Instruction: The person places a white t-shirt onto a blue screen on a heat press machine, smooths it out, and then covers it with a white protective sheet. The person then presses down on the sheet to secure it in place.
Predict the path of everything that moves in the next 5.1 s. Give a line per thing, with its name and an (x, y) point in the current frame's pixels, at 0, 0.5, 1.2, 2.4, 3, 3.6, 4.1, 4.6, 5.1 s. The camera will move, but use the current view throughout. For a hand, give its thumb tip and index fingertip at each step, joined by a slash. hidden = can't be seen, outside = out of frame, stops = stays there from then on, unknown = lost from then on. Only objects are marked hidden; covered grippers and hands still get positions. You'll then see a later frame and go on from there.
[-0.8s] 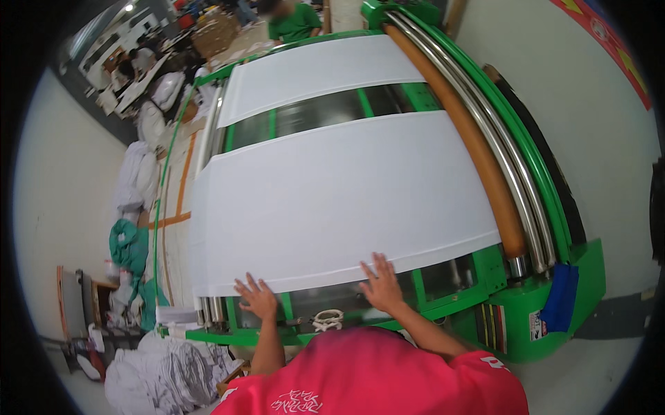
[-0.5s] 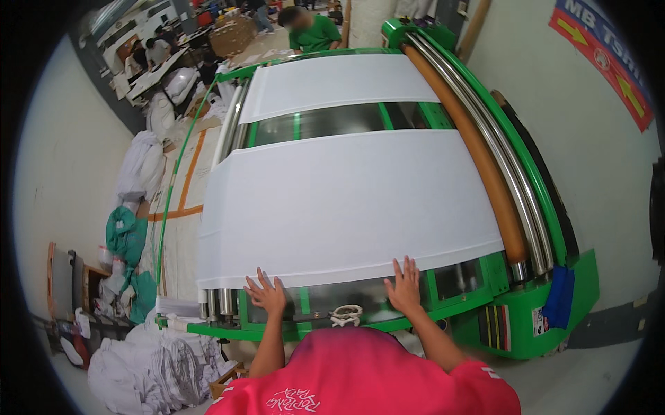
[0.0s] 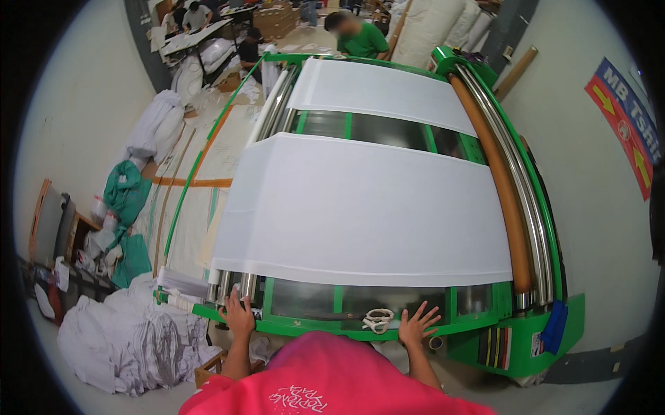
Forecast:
wide white fabric sheet: (369, 211) (369, 211) (346, 216) (345, 207) stops
left hand: (247, 298)/(233, 288) (251, 294)/(245, 292) (231, 269)/(235, 271) (265, 290)/(245, 277) stops

